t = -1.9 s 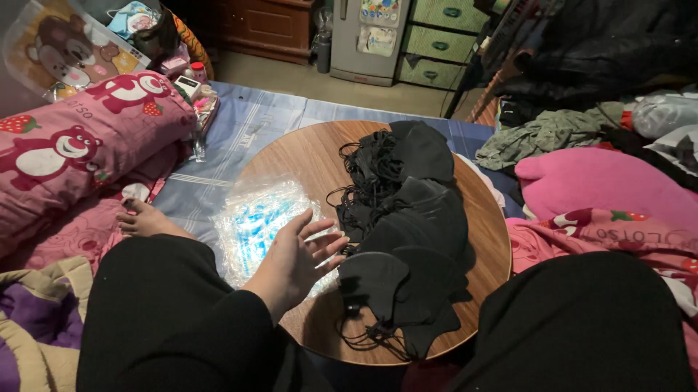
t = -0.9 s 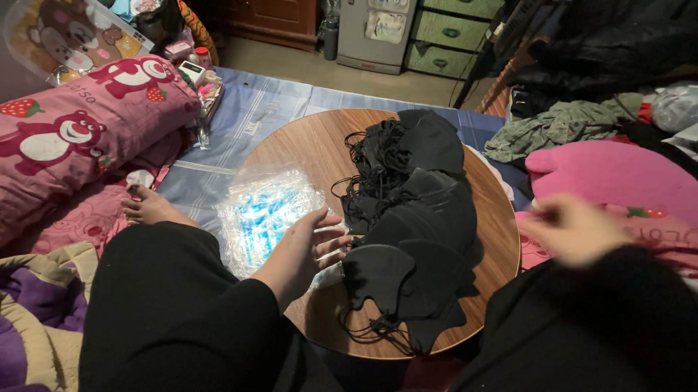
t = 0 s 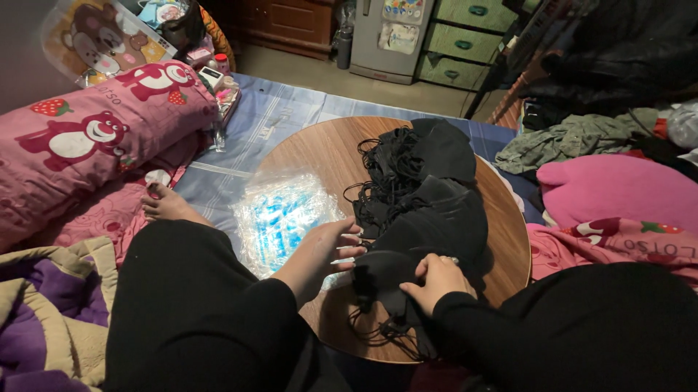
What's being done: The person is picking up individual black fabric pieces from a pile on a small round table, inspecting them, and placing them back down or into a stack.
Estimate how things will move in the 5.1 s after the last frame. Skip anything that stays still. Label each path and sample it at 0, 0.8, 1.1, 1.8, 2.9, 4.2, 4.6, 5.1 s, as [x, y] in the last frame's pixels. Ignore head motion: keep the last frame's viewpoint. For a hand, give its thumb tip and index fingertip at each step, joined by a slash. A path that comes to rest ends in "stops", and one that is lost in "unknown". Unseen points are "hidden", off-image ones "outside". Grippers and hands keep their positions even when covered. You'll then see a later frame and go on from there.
black fabric face mask: [387, 278] [394, 263] [415, 247] [375, 254] [354, 243] [364, 238] hidden hidden
black fabric face mask: [431, 267] hidden hidden hidden [423, 265] [401, 271] stops
left hand: [355, 216]/[359, 231] [337, 231]/[335, 240] [334, 228]/[342, 241] [368, 233]/[372, 248] [355, 219]/[356, 232] [376, 213]/[393, 245] [401, 262]/[401, 268] [396, 277]/[402, 279]
right hand: [406, 289]/[423, 277] [415, 251]/[430, 246] [441, 215]/[448, 209] [401, 255]/[406, 233] [447, 260]/[465, 251] [396, 240]/[406, 232] [392, 236]/[403, 231] [397, 238]/[401, 237]

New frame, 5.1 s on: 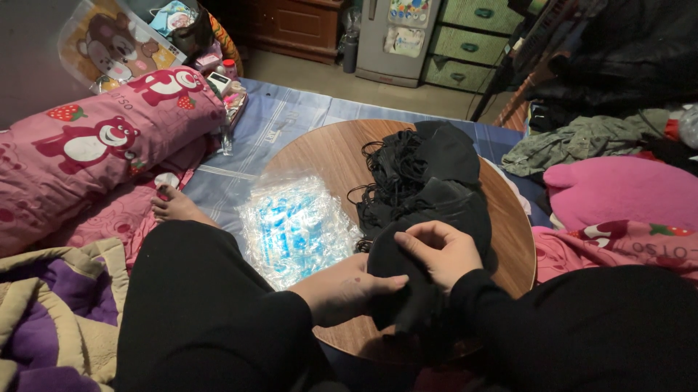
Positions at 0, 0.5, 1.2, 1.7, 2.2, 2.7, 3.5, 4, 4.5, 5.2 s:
black fabric face mask: [401, 272] [383, 255] [365, 239] [354, 229] [354, 228] [355, 230] [355, 239] hidden hidden hidden
black fabric face mask: hidden hidden [424, 250] [424, 250] [424, 248] [421, 238] [409, 257] [398, 282] stops
left hand: [401, 279]/[407, 282] [387, 241]/[394, 252] [361, 226]/[362, 235] [351, 213]/[349, 224] [353, 211]/[349, 223] [351, 213]/[347, 226] [360, 232]/[355, 244] [388, 227]/[391, 258] [399, 280]/[400, 290] [392, 283]/[402, 279]
right hand: [403, 240]/[407, 240] [403, 246]/[409, 238] [430, 247]/[440, 246] [424, 277]/[446, 270] [428, 278]/[446, 274] [440, 246]/[457, 246] [428, 232]/[435, 211] [405, 247]/[415, 233] [402, 253]/[413, 231] [403, 242]/[405, 231]

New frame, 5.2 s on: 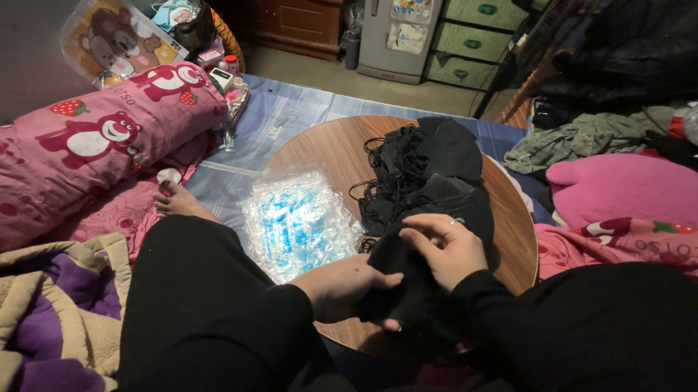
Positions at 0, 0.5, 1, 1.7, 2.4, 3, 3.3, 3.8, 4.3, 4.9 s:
black fabric face mask: [404, 274] [390, 265] [363, 230] [370, 235] [366, 234] [353, 238] [362, 229] hidden hidden hidden
black fabric face mask: hidden hidden [429, 243] [429, 243] [427, 234] [417, 221] [390, 255] [395, 267] [397, 263] [389, 253]
left hand: [394, 278]/[404, 274] [393, 259]/[397, 268] [361, 223]/[360, 232] [375, 226]/[372, 235] [371, 228]/[367, 237] [359, 230]/[355, 241] [379, 236]/[372, 255] [397, 252]/[394, 266] [396, 256]/[397, 268] [397, 244]/[395, 260]
right hand: [405, 238]/[407, 227] [401, 244]/[396, 211] [431, 264]/[454, 244] [429, 272]/[449, 254] [449, 239]/[464, 236] [436, 222]/[452, 194] [410, 248]/[414, 228] [402, 243]/[414, 230] [400, 243]/[413, 229] [402, 242]/[403, 223]

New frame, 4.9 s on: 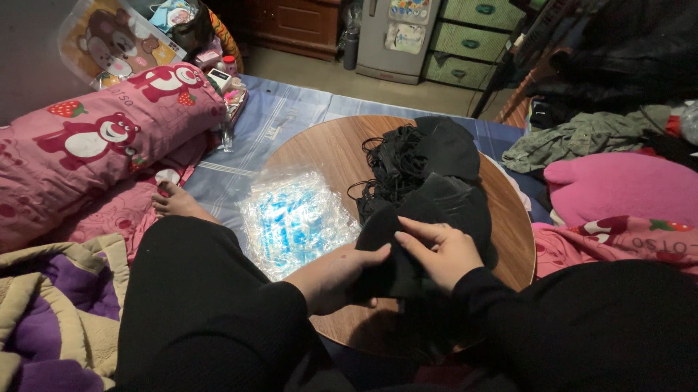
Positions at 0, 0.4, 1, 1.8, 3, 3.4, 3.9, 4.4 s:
black fabric face mask: [387, 253] [367, 231] [361, 230] [356, 228] [366, 232] hidden hidden hidden
black fabric face mask: [433, 314] [433, 314] [432, 313] [421, 279] [403, 265] [391, 262] stops
left hand: [395, 243]/[394, 259] [366, 222]/[367, 239] [352, 222]/[365, 239] [356, 215]/[355, 234] [387, 239]/[388, 259] [391, 215]/[394, 252] [403, 250]/[397, 261] [401, 253]/[398, 264]
right hand: [400, 242]/[401, 223] [416, 242]/[420, 237] [434, 317]/[468, 291] [440, 266]/[442, 247] [406, 233]/[411, 225] [404, 235]/[405, 217] [403, 237]/[409, 224] [402, 240]/[409, 228]

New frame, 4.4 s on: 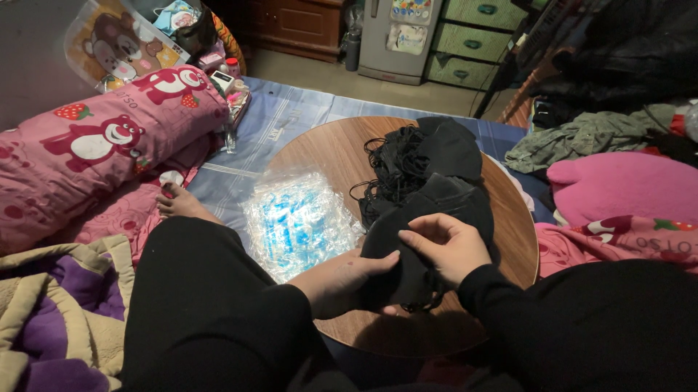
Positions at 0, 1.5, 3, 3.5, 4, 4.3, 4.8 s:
black fabric face mask: [394, 261] [391, 255] [358, 232] [358, 232] [358, 233] [356, 230] hidden
black fabric face mask: hidden hidden [427, 251] [424, 243] [423, 252] [421, 221] [396, 251]
left hand: [403, 253]/[400, 264] [392, 246]/[393, 267] [360, 220]/[357, 238] [357, 218]/[353, 236] [363, 221]/[358, 237] [362, 218]/[358, 236] [381, 233]/[387, 256]
right hand: [404, 240]/[412, 228] [422, 226]/[413, 218] [440, 278]/[454, 287] [452, 249]/[458, 252] [426, 247]/[444, 241] [442, 213]/[437, 216] [407, 238]/[413, 238]

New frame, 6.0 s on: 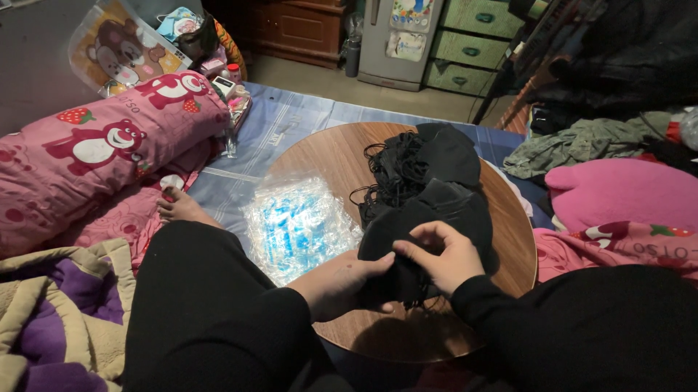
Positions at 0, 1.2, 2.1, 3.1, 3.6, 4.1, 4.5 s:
black fabric face mask: [392, 253] [366, 238] [362, 242] [367, 243] [363, 242] [366, 240] hidden
black fabric face mask: hidden [426, 239] [416, 240] [442, 236] [413, 241] [401, 257] [394, 261]
left hand: [392, 256]/[399, 264] [368, 230]/[364, 242] [370, 234]/[363, 250] [372, 238]/[368, 253] [376, 243]/[373, 258] [393, 234]/[389, 265] [397, 247]/[393, 269]
right hand: [401, 249]/[411, 239] [439, 256]/[460, 247] [441, 258]/[453, 256] [471, 204]/[474, 215] [426, 222]/[433, 224] [404, 237]/[411, 237] [401, 237]/[411, 235]

